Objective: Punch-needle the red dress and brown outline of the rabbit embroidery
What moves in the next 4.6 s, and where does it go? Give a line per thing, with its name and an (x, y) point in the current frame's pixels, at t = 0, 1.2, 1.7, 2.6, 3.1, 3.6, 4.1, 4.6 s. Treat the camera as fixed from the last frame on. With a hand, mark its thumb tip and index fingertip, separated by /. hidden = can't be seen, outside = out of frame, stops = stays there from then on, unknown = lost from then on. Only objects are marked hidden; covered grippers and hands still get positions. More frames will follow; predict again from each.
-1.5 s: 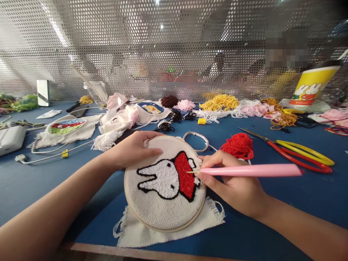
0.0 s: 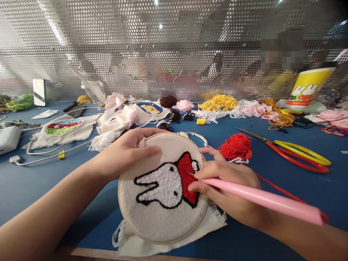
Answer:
embroidery hoop with rabbit design: (164, 187) (166, 187) (197, 146) (180, 165) (190, 153) (189, 168) stops
pink punch needle: (256, 196) (230, 211) (231, 177) (224, 213) (220, 205) (236, 214) (248, 198) (276, 188)
left hand: (165, 149)/(173, 133) (168, 145)/(175, 136) (169, 110)/(177, 120) (166, 131)/(168, 133) (174, 166)/(175, 135) (172, 145)/(173, 130) (173, 147)/(171, 134) (173, 147)/(172, 134)
right hand: (191, 183)/(201, 188) (196, 181)/(194, 187) (211, 151)/(213, 160) (197, 185)/(189, 186) (202, 174)/(202, 181) (197, 199)/(193, 192) (202, 196)/(199, 192) (214, 195)/(214, 188)

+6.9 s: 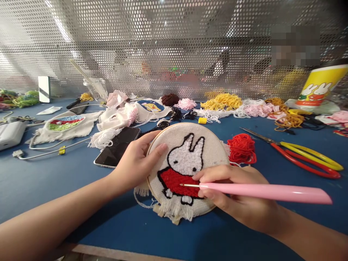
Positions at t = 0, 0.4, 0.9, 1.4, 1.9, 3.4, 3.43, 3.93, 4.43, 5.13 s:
embroidery hoop with rabbit design: (188, 170) (187, 170) (188, 170) (187, 169) (189, 168) (198, 186) (200, 188) (196, 185) stops
pink punch needle: (261, 191) (260, 192) (252, 198) (245, 218) (212, 214) (217, 161) (215, 161) (207, 159) (203, 155) (199, 154)
scissors with red and yellow handles: (294, 152) (294, 152) (294, 152) (294, 152) (294, 152) (294, 152) (294, 152) (294, 152) (284, 169) (264, 205)
left hand: (170, 146)/(171, 135) (169, 145)/(170, 135) (170, 146)/(171, 135) (169, 146)/(170, 135) (172, 151)/(172, 135) (173, 161)/(164, 166) (176, 161)/(167, 164) (215, 156)/(211, 160) (206, 148)/(205, 154) (202, 145)/(205, 153)
right hand: (201, 188)/(202, 188) (201, 188)/(202, 188) (198, 192)/(200, 193) (192, 200)/(192, 198) (179, 192)/(181, 194) (196, 178)/(208, 182) (195, 178)/(208, 181) (246, 160)/(246, 163) unknown

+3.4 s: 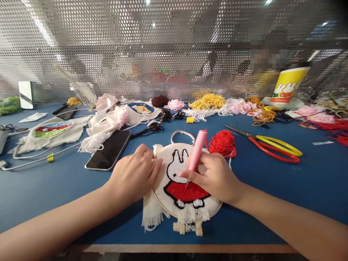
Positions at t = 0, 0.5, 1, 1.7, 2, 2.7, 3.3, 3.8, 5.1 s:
pink punch needle: (196, 156) (187, 155) (186, 152) (182, 151) (179, 151) (179, 153) (178, 152) (179, 151) (174, 152)
scissors with red and yellow handles: (266, 144) (266, 144) (259, 160) (243, 194) (245, 188) (225, 191) (222, 189) (220, 188) (209, 180)
left hand: (163, 159)/(157, 163) (194, 151)/(191, 156) (188, 146)/(188, 151) (185, 143)/(187, 150) (182, 144)/(183, 151) (182, 143)/(183, 150) (180, 143)/(182, 149) (180, 143)/(182, 150) (174, 143)/(177, 149)
right hand: (179, 172)/(191, 174) (224, 153)/(225, 156) unknown

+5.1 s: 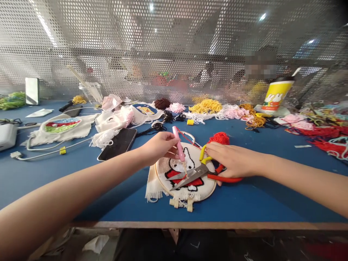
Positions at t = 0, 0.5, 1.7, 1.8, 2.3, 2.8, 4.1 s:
pink punch needle: (179, 146) (178, 147) (167, 142) (169, 139) (172, 123) (163, 110) (147, 141)
scissors with red and yellow handles: (208, 170) (207, 171) (270, 152) (270, 152) (270, 148) stops
red yarn ball: (219, 140) (219, 140) (219, 140) (219, 140) (225, 137) hidden (212, 129)
loose white yarn strand: (222, 161) (222, 161) (222, 161) (222, 161) (222, 161) hidden (205, 135)
left hand: (179, 139)/(182, 144) (180, 140)/(180, 144) (170, 135)/(170, 139) (171, 131)/(174, 135) (176, 117)/(175, 117) (161, 117)/(166, 117) (139, 147)/(149, 138)
right hand: (214, 180)/(209, 161) (214, 176)/(210, 162) (271, 152)/(282, 158) (266, 146)/(273, 150) (233, 133)/(225, 138) unknown

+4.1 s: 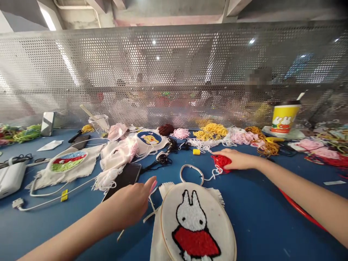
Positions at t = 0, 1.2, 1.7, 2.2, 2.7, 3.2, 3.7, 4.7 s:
pink punch needle: (153, 186) (143, 204) stops
red yarn ball: (222, 161) hidden (246, 150) stops
brown yarn ball: (166, 130) (166, 130) (166, 130) (166, 130) (166, 130) (166, 130) (166, 130) (174, 123)
loose white yarn strand: (215, 173) (157, 167) (163, 152) (169, 142) (174, 147) (180, 148) (184, 149) (184, 149)
tangle of black yarn: (163, 159) (163, 159) (163, 159) (163, 159) (166, 162) (152, 146) (157, 154) (162, 157)
left hand: (145, 196)/(155, 181) (169, 149)/(170, 148) (168, 143)/(173, 143) (161, 142)/(168, 141) (166, 164)/(168, 162) (148, 143)/(152, 144) (152, 154)/(157, 148) (160, 146)/(161, 140)

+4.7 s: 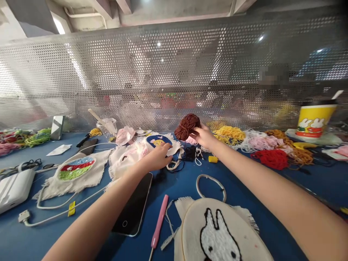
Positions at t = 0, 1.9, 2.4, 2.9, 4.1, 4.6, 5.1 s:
brown yarn ball: (188, 127) (170, 138) (158, 138) hidden (176, 141) (208, 161) (208, 161)
left hand: (175, 154)/(176, 147) (173, 144)/(171, 141) (157, 139)/(157, 137) unknown

